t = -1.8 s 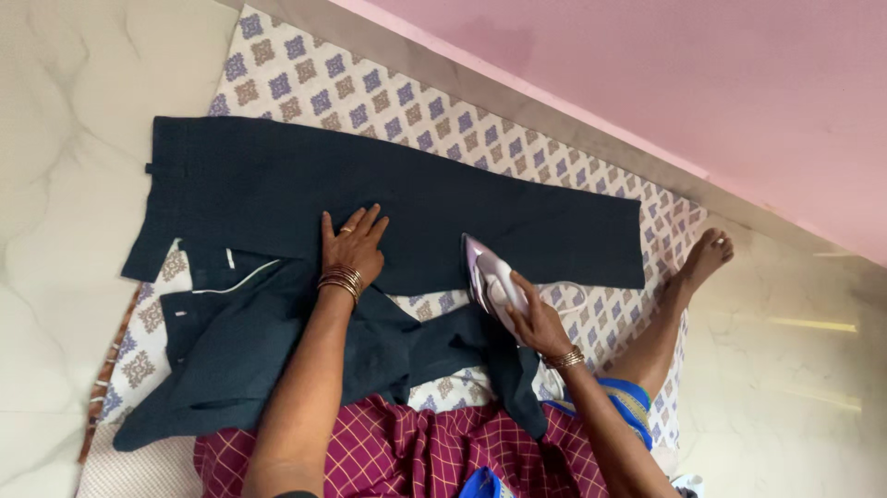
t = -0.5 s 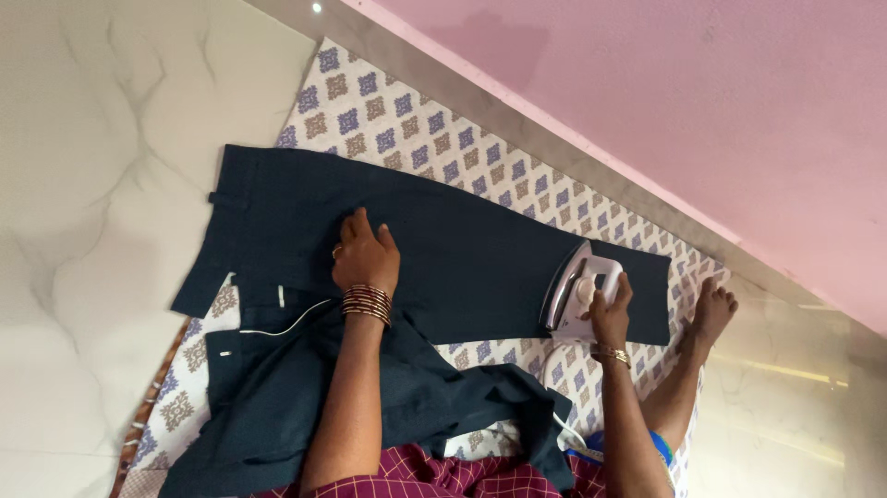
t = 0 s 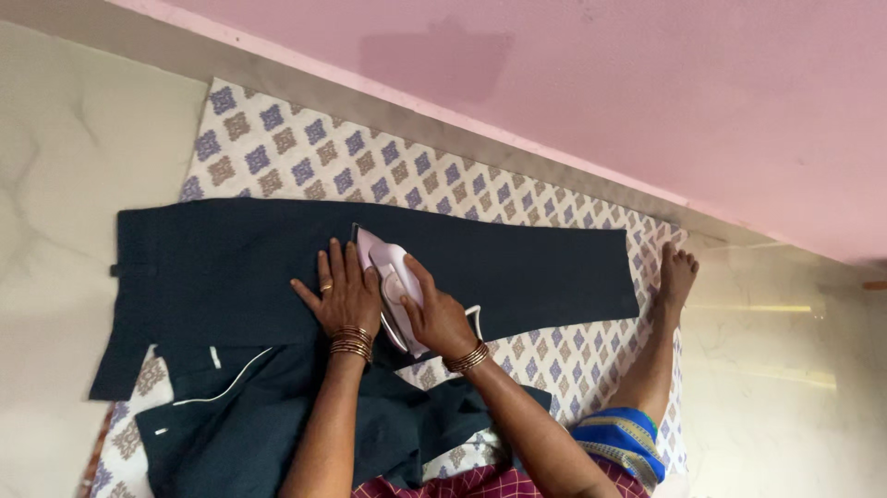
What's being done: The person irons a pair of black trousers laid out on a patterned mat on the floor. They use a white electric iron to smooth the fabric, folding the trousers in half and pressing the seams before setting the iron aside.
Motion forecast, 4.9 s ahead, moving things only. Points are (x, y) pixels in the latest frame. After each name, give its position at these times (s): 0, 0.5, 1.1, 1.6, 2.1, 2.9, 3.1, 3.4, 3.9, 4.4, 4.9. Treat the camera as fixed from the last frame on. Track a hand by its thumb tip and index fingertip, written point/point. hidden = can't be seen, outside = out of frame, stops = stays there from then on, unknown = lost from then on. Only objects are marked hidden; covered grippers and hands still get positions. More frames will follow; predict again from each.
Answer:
white electric iron: (391, 288) (587, 292) (531, 273) (535, 294) (611, 294) (453, 289) (424, 251) (402, 314) (351, 256) (244, 262) (130, 280)
left hand: (369, 270)/(347, 244) (377, 271)/(350, 241) (374, 271)/(349, 241) (380, 270)/(353, 238) (380, 272)/(353, 239) (379, 273)/(355, 235) (375, 267)/(350, 238) (355, 247)/(334, 232) (304, 252)/(298, 241) (200, 281)/(203, 260) (133, 316)/(135, 284)
right hand: (406, 302)/(416, 259) (602, 276)/(630, 266) (544, 274)/(564, 252) (550, 291)/(573, 271) (631, 284)/(662, 278) (465, 295)/(477, 255) (432, 250)/(445, 208) (414, 319)/(421, 274) (364, 262)/(367, 215) (264, 266)/(250, 209) (198, 305)/(161, 244)

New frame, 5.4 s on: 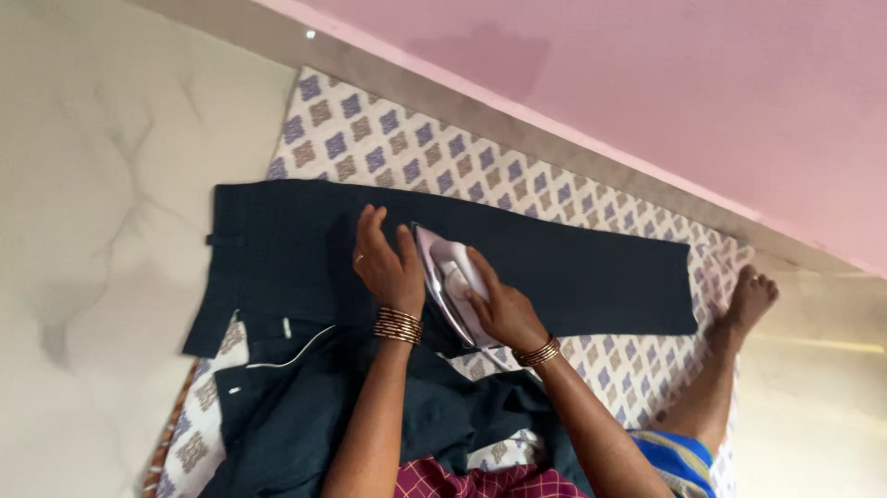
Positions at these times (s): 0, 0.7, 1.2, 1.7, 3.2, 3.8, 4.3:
white electric iron: (452, 284) (505, 263) (654, 289) (604, 262) (693, 325) (608, 386) (683, 376)
black trousers: (395, 304) (395, 304) (395, 304) (395, 304) (395, 304) (395, 304) (423, 248)
left hand: (401, 224)/(381, 206) (478, 257)/(473, 225) (484, 254)/(474, 222) (484, 257)/(471, 225) (464, 254)/(457, 223) (445, 292)/(439, 254) (259, 384)/(215, 366)
right hand: (466, 294)/(475, 248) (524, 275)/(540, 234) (665, 283)/(697, 269) (621, 263)/(643, 241) (708, 317)/(738, 317) (616, 389)/(645, 367) (658, 404)/(673, 402)

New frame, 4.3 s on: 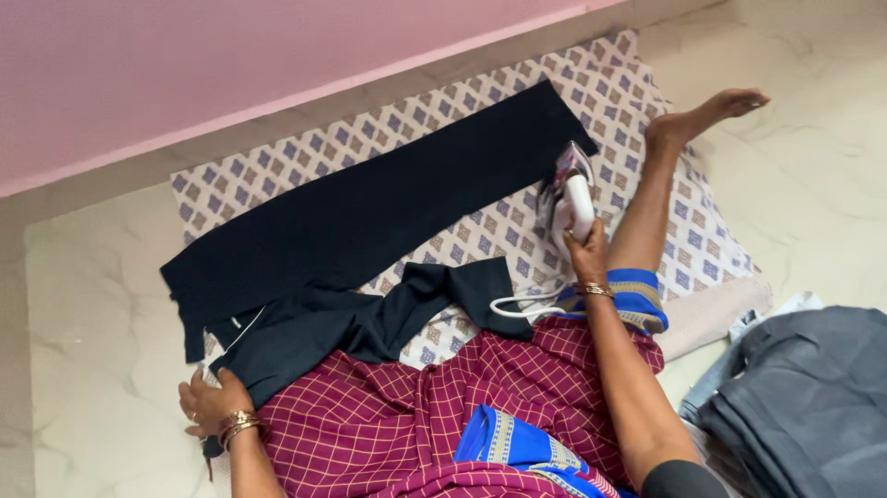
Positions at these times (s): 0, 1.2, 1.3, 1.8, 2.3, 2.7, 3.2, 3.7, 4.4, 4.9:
white electric iron: (572, 198) (570, 221) (564, 220) (500, 188) (515, 196) (562, 221) (566, 203) (557, 205) (596, 226) (662, 224)
black trousers: (340, 242) (329, 258) (324, 260) (315, 268) (349, 267) (308, 257) (323, 255) (320, 258) (320, 262) (313, 257)
left hand: (222, 370)/(198, 372) (191, 420)/(197, 415) (188, 422)/(192, 412) (226, 369)/(209, 360) (265, 396)/(244, 390) (244, 382)/(227, 378) (249, 380)/(234, 375) stops
right hand: (564, 235)/(578, 225) (567, 228)/(586, 221) (570, 234)/(597, 219) (548, 191)/(583, 154) (523, 192)/(539, 172) (553, 237)/(563, 236) (561, 224)/(573, 219) (554, 223)/(572, 209) (593, 257)/(613, 233) (663, 264)/(674, 248)

